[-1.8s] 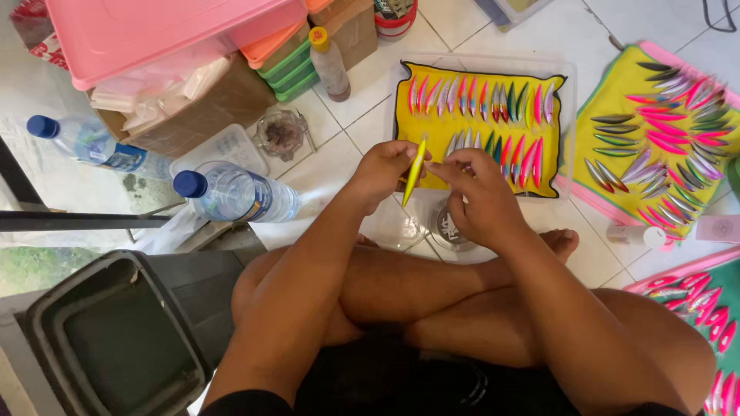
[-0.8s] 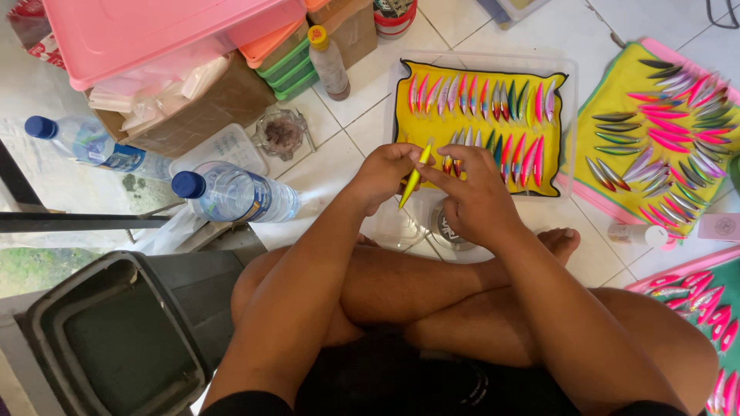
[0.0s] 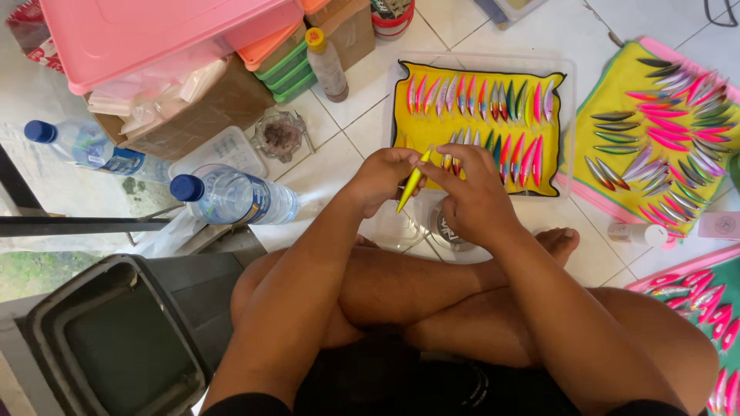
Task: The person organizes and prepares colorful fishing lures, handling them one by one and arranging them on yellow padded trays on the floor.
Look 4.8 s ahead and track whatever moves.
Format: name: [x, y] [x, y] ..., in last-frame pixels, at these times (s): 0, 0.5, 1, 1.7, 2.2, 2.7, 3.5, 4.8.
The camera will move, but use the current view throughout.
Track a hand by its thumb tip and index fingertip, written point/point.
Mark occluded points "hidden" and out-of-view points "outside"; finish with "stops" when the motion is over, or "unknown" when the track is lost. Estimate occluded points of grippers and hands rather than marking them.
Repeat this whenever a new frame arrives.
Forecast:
yellow fishing lure: [414, 179] [413, 178] [414, 175] [419, 162] stops
red-headed silver fishing lure: [445, 155] [445, 155] [445, 155] [445, 155] [445, 155] [445, 155] [443, 166] [408, 149]
left hand: [415, 157]/[428, 164] [414, 156]/[426, 163] [413, 151]/[425, 157] [416, 143]/[409, 134] [397, 130]/[395, 123] [400, 134]/[399, 126] [401, 138]/[401, 133] [399, 138]/[416, 136]
right hand: [456, 187]/[422, 165] [452, 189]/[417, 169] [456, 187]/[425, 154] [423, 165]/[442, 126] [421, 164]/[435, 148] [448, 136]/[443, 121] [457, 151]/[434, 143] [434, 228]/[410, 207]

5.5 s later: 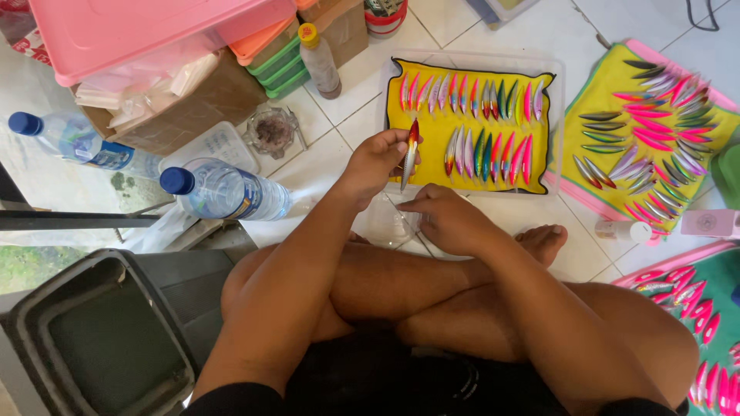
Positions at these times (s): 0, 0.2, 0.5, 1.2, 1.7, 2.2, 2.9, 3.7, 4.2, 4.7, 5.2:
red-headed silver fishing lure: [410, 153] [415, 163] [418, 167] [417, 167] [417, 167] [418, 167] [419, 167] [419, 162] [418, 158] [416, 153] [426, 153]
left hand: [402, 144]/[419, 139] [408, 151]/[426, 147] [415, 158]/[433, 156] [414, 156]/[432, 154] [416, 155]/[433, 153] [416, 155]/[432, 154] [416, 156]/[431, 154] [414, 154]/[428, 146] [412, 153]/[427, 144] [412, 149]/[417, 140] [422, 152]/[418, 139]
right hand: [424, 222]/[401, 207] [443, 196]/[421, 194] [458, 178]/[426, 160] [460, 176]/[426, 157] [454, 181]/[417, 165] [457, 179]/[421, 159] [453, 181]/[421, 156] [455, 178]/[421, 157] [455, 178]/[420, 165] [453, 171]/[458, 133] [427, 174]/[443, 140]

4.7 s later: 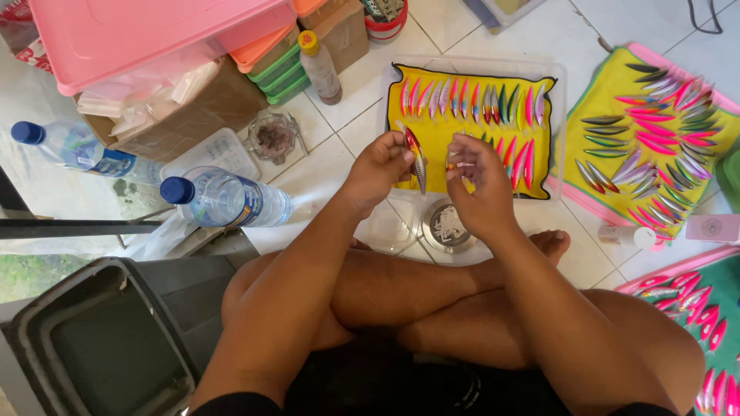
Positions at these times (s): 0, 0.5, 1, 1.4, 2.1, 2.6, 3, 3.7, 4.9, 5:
red-headed silver fishing lure: [416, 159] [426, 159] [432, 159] stops
red-headed silver fishing lure: [451, 156] [451, 156] [451, 156] [451, 156] [447, 156] [451, 160] [412, 158] [409, 144] [419, 153] [420, 153]
left hand: [412, 155]/[417, 146] [422, 159]/[418, 145] [399, 144]/[395, 131] [401, 149]/[401, 137] [409, 163]/[412, 149] [419, 172]/[426, 142] [404, 163]/[406, 157] [403, 156]/[402, 146] [416, 161]/[412, 155] [417, 162]/[413, 156]
right hand: [453, 177]/[457, 139] [427, 180]/[443, 146] [426, 171]/[450, 156] [448, 157]/[458, 140] [445, 178]/[462, 168] [475, 181]/[482, 158] [446, 194]/[451, 176] [427, 236]/[403, 222] [452, 187]/[427, 148] [453, 187]/[428, 148]

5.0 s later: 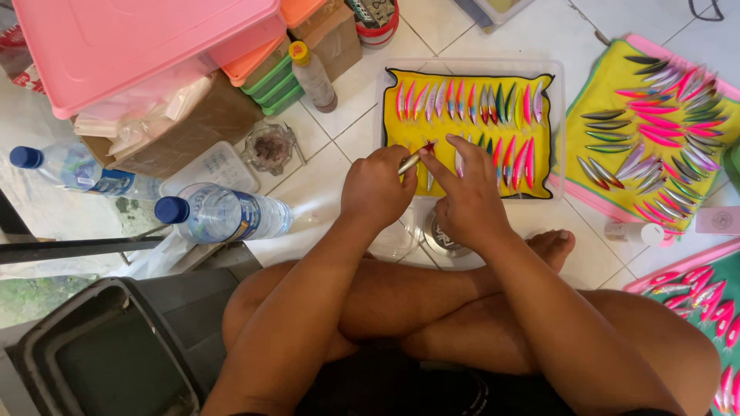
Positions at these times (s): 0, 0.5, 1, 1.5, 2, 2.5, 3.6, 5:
red-headed silver fishing lure: [414, 158] [415, 158] [415, 157] [416, 158] [428, 161] [422, 156] [436, 148] [435, 165]
left hand: [412, 168]/[408, 162] [413, 164]/[409, 159] [413, 164]/[408, 160] [415, 164]/[412, 155] [426, 168]/[424, 159] [420, 163]/[417, 157] [405, 167]/[401, 130] [408, 168]/[407, 147]
right hand: [451, 191]/[423, 153] [452, 189]/[424, 151] [446, 191]/[416, 155] [451, 187]/[428, 147] [466, 168]/[483, 118] [451, 177]/[418, 159] [458, 126]/[455, 107] [462, 151]/[451, 130]

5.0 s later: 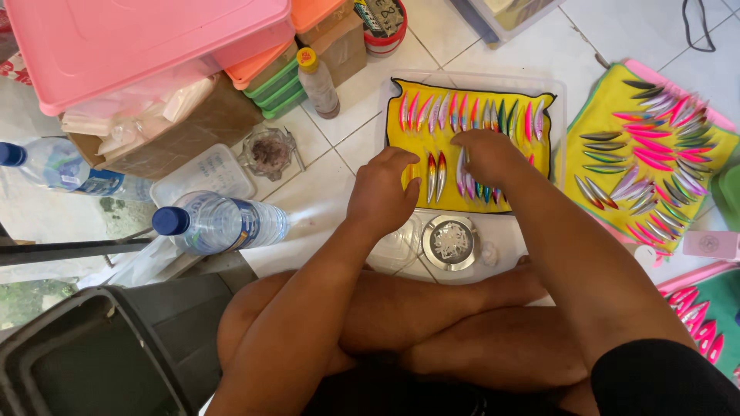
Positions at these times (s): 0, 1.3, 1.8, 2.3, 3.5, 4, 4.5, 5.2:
purple and white fishing lure: [460, 172] [460, 172] [473, 188] [442, 186] [414, 177] [425, 186] stops
left hand: [417, 180]/[416, 160] [417, 181]/[417, 161] [419, 184]/[416, 163] [435, 183]/[440, 170] [401, 158]/[422, 155] [416, 165]/[435, 165] stops
right hand: [466, 164]/[455, 142] [477, 183]/[443, 161] [490, 188]/[467, 164] [452, 207]/[470, 164] [432, 246]/[411, 239] [463, 208]/[429, 181] [466, 203]/[431, 175] [460, 203]/[429, 174]

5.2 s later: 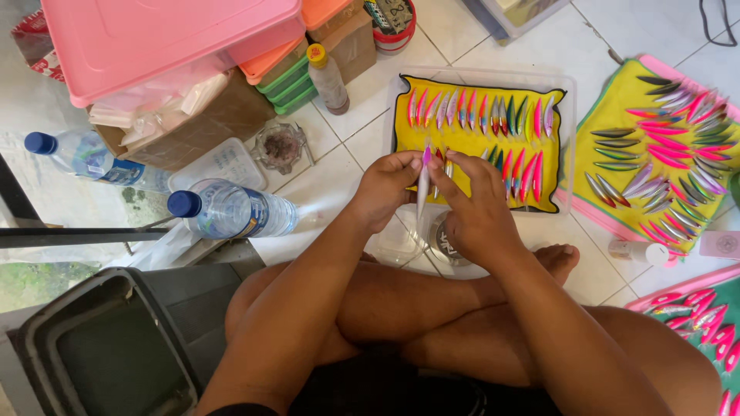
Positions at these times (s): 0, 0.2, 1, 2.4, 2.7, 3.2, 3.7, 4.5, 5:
purple and white fishing lure: [423, 178] [424, 178] [424, 177] [439, 168] [471, 169] [462, 175] stops
purple and white fishing lure: [475, 174] [475, 174] [475, 174] [475, 174] [475, 174] [475, 174] [472, 173] [453, 203] [426, 158]
left hand: [419, 161]/[437, 159] [421, 161]/[437, 160] [418, 160]/[434, 158] [436, 170]/[434, 161] [425, 165]/[422, 151] [425, 172]/[427, 159] [426, 177]/[431, 165] [440, 203]/[445, 194] [411, 162]/[414, 158]
right hand: [460, 197]/[429, 166] [464, 196]/[432, 164] [456, 197]/[425, 166] [445, 192]/[457, 154] [465, 178]/[484, 159] [463, 177]/[480, 168] [473, 200]/[489, 194] [473, 216]/[485, 202] [431, 246]/[408, 239]

